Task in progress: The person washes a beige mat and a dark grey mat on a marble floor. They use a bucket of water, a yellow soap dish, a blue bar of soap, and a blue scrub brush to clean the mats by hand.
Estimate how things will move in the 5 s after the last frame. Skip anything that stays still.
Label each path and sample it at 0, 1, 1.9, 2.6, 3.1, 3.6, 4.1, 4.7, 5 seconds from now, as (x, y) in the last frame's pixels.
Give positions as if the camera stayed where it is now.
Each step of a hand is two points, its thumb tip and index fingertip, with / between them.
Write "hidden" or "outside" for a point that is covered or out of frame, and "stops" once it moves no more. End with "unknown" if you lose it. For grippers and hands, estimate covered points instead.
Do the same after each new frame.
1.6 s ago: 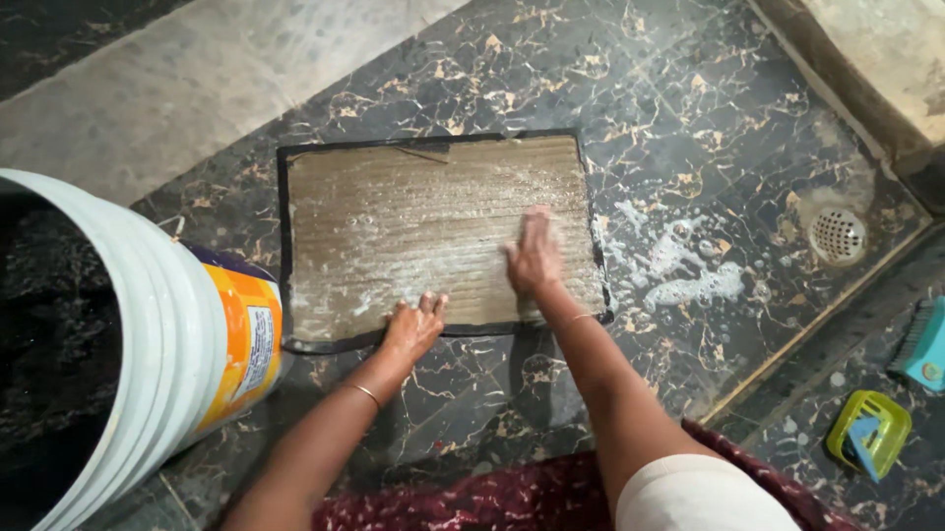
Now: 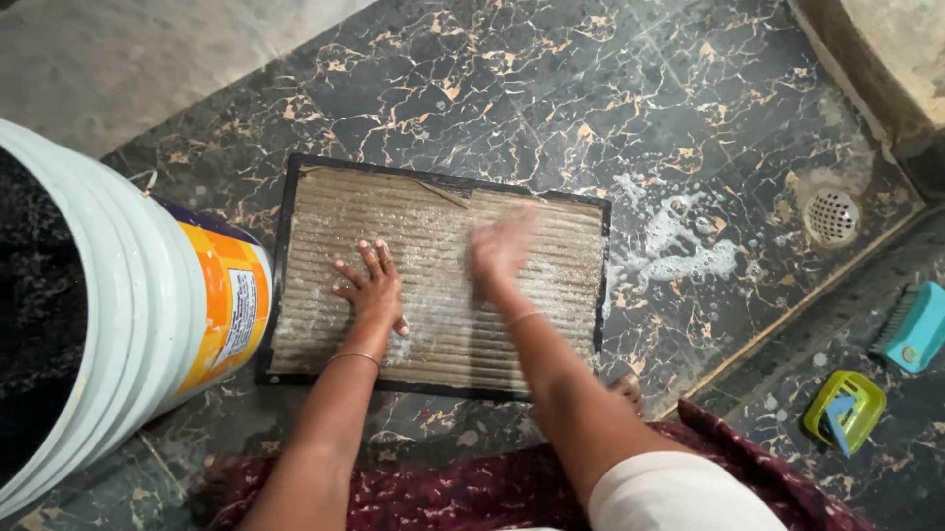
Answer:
left hand: (405, 331)/(377, 242) (406, 328)/(380, 239) (429, 306)/(416, 233) (357, 251)/(317, 226) (364, 308)/(326, 235) (365, 312)/(319, 233) (345, 279)/(320, 228) (313, 217)/(308, 227) (293, 209)/(290, 231)
right hand: (484, 228)/(523, 207) (600, 243)/(626, 276) (587, 126)/(617, 110) (385, 348)/(369, 312) (515, 284)/(541, 266) (520, 241)/(547, 205) (368, 309)/(361, 272) (471, 200)/(502, 181) (345, 238)/(332, 199)

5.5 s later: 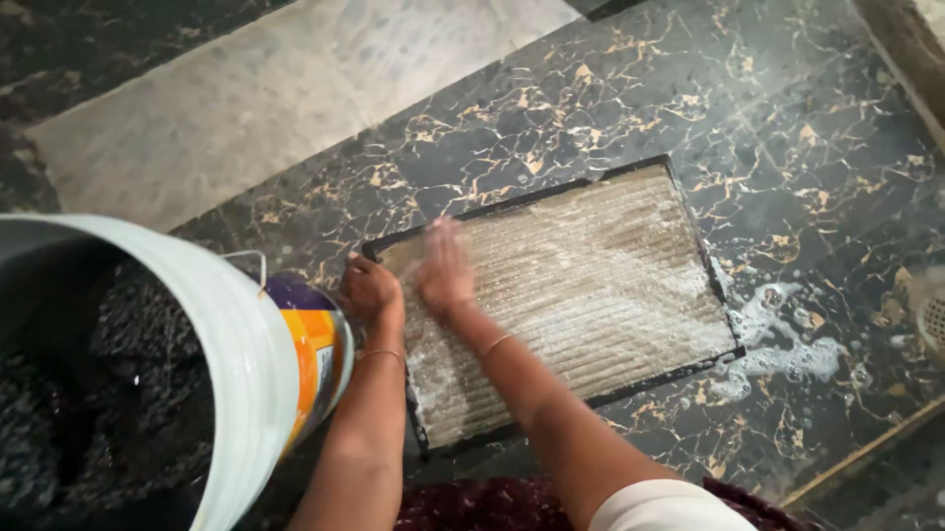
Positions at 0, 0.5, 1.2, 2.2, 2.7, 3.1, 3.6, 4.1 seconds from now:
left hand: (355, 253)/(357, 265) (368, 254)/(360, 267) (466, 346)/(429, 337) (443, 380)/(400, 398) (421, 401)/(396, 405) (444, 362)/(441, 386) (105, 252)/(109, 236) (280, 311)/(296, 343)
right hand: (417, 263)/(436, 229) (567, 213)/(601, 191) (571, 362)/(601, 325) (570, 373)/(610, 357) (522, 366)/(583, 335) (499, 352)/(519, 343) (503, 341)/(491, 333) (509, 311)/(490, 308)

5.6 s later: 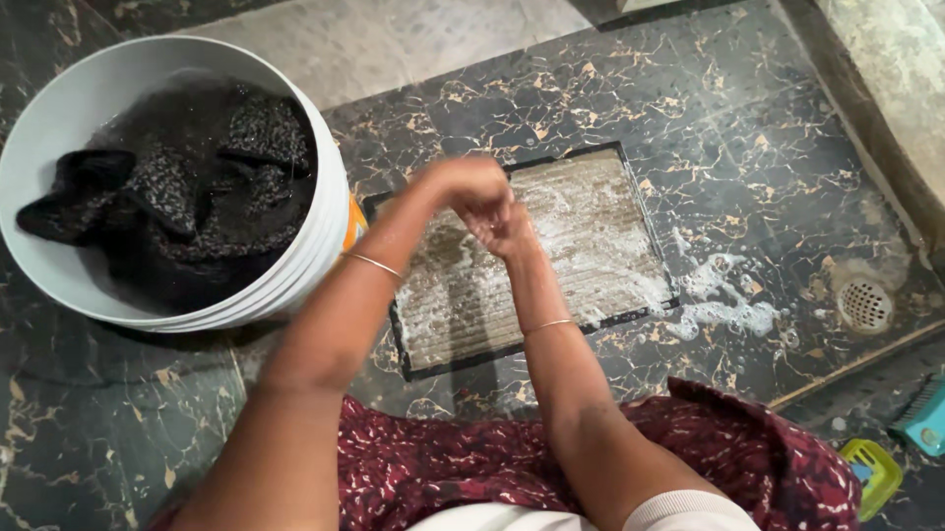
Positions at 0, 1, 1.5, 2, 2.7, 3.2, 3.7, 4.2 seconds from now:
left hand: (499, 189)/(497, 207) (183, 92)/(198, 75) (495, 176)/(484, 187) (149, 42)/(178, 51) (431, 119)/(443, 147) (402, 37)/(417, 54) (147, 108)/(175, 104) (176, 113)/(197, 103)
right hand: (500, 195)/(486, 198) (495, 217)/(488, 217) (506, 193)/(499, 194) (496, 228)/(493, 231) (524, 211)/(515, 216) (507, 230)/(512, 237) (497, 238)/(498, 246) (499, 225)/(492, 225)

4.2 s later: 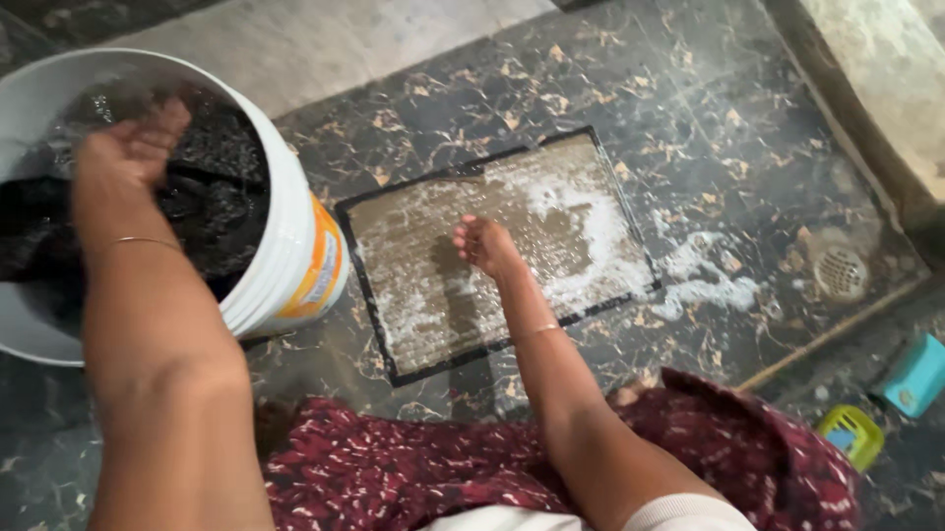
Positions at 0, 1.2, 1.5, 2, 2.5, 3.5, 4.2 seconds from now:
beige ribbed mat with black border: (496, 251) (496, 251) (480, 250) (467, 257) (482, 214) hidden (402, 67)
dark grey mat: (185, 207) (185, 207) (185, 207) (185, 207) (185, 207) (185, 207) (207, 216)
left hand: (119, 118)/(142, 107) (441, 223)/(424, 222) (380, 302)/(366, 304) (378, 275)/(375, 275) (417, 172)/(410, 162) unknown
right hand: (474, 222)/(466, 222) (499, 218)/(505, 229) (630, 246)/(645, 263) (598, 255)/(635, 267) (611, 262)/(619, 285) (593, 104)/(586, 104) (258, 182)/(243, 143)

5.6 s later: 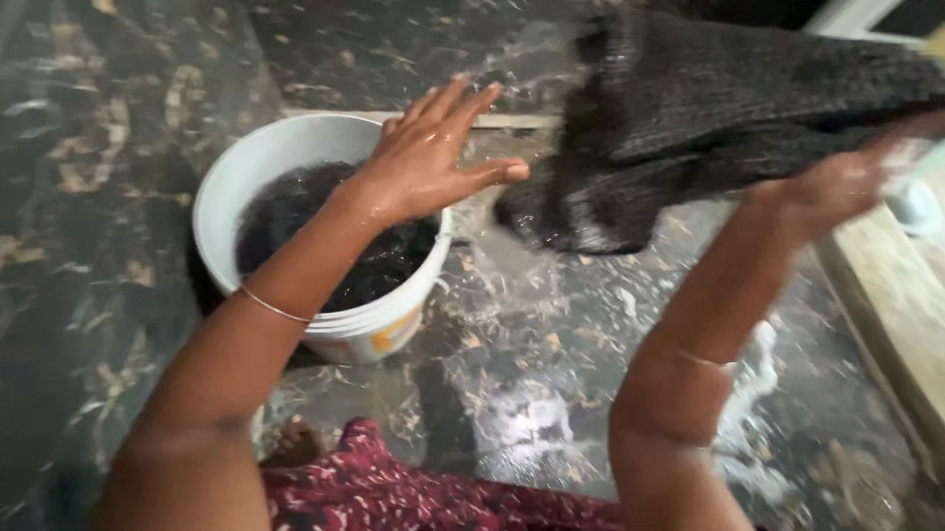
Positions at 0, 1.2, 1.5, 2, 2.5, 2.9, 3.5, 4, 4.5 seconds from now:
dark grey mat: (709, 125) (500, 333) (502, 327) (529, 324) (650, 288) (620, 354) (565, 314) (565, 318) (536, 324)
left hand: (520, 181)/(494, 89) (486, 333)/(480, 311) (499, 343)/(511, 333) (540, 285)/(547, 281) (638, 198)/(658, 195) (579, 274)/(575, 244) (486, 351)/(449, 350) (482, 353)/(458, 363) (434, 329)/(411, 311)
right hand: (892, 131)/(881, 86) (529, 337)/(539, 348) (488, 367)/(499, 352) (556, 374)/(566, 358) (676, 336)/(678, 336) (824, 296)/(823, 275) (590, 317)/(617, 310) (569, 333)/(619, 327) (550, 345)/(594, 334)

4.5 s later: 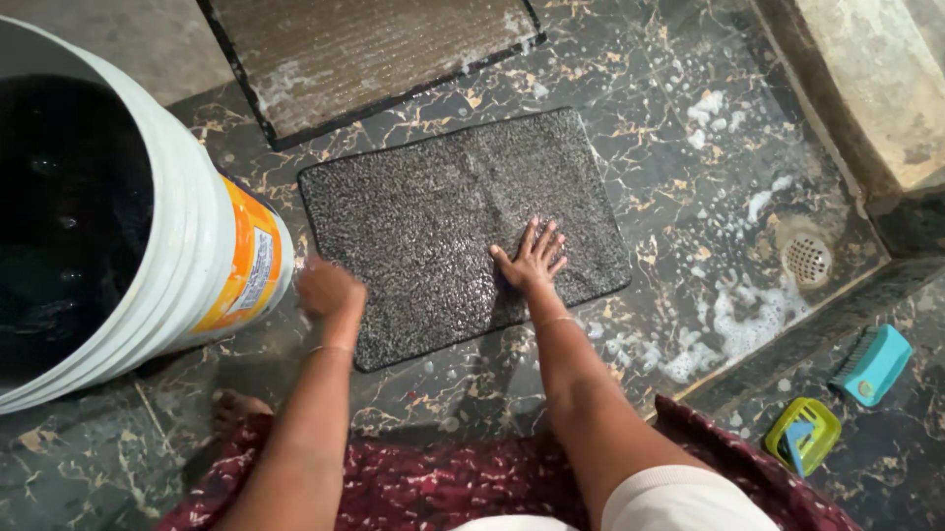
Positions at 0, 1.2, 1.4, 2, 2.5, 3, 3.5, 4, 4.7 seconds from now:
blue bar of soap: (794, 445) hidden hidden hidden hidden (852, 289) (542, 229) (419, 235) (436, 217)
left hand: (352, 278)/(318, 266) (510, 327)/(515, 278) (512, 331)/(518, 282) (515, 339)/(519, 289) (513, 338)/(519, 289) (519, 317)/(509, 289) outside/(96, 21) outside/(14, 85) outside
right hand: (491, 250)/(536, 221) (775, 367)/(809, 428) (772, 378)/(793, 424) (786, 422)/(808, 448) (788, 433)/(807, 446) (858, 285)/(855, 277) (573, 178)/(541, 185) (443, 190)/(403, 181) (437, 190)/(428, 199)

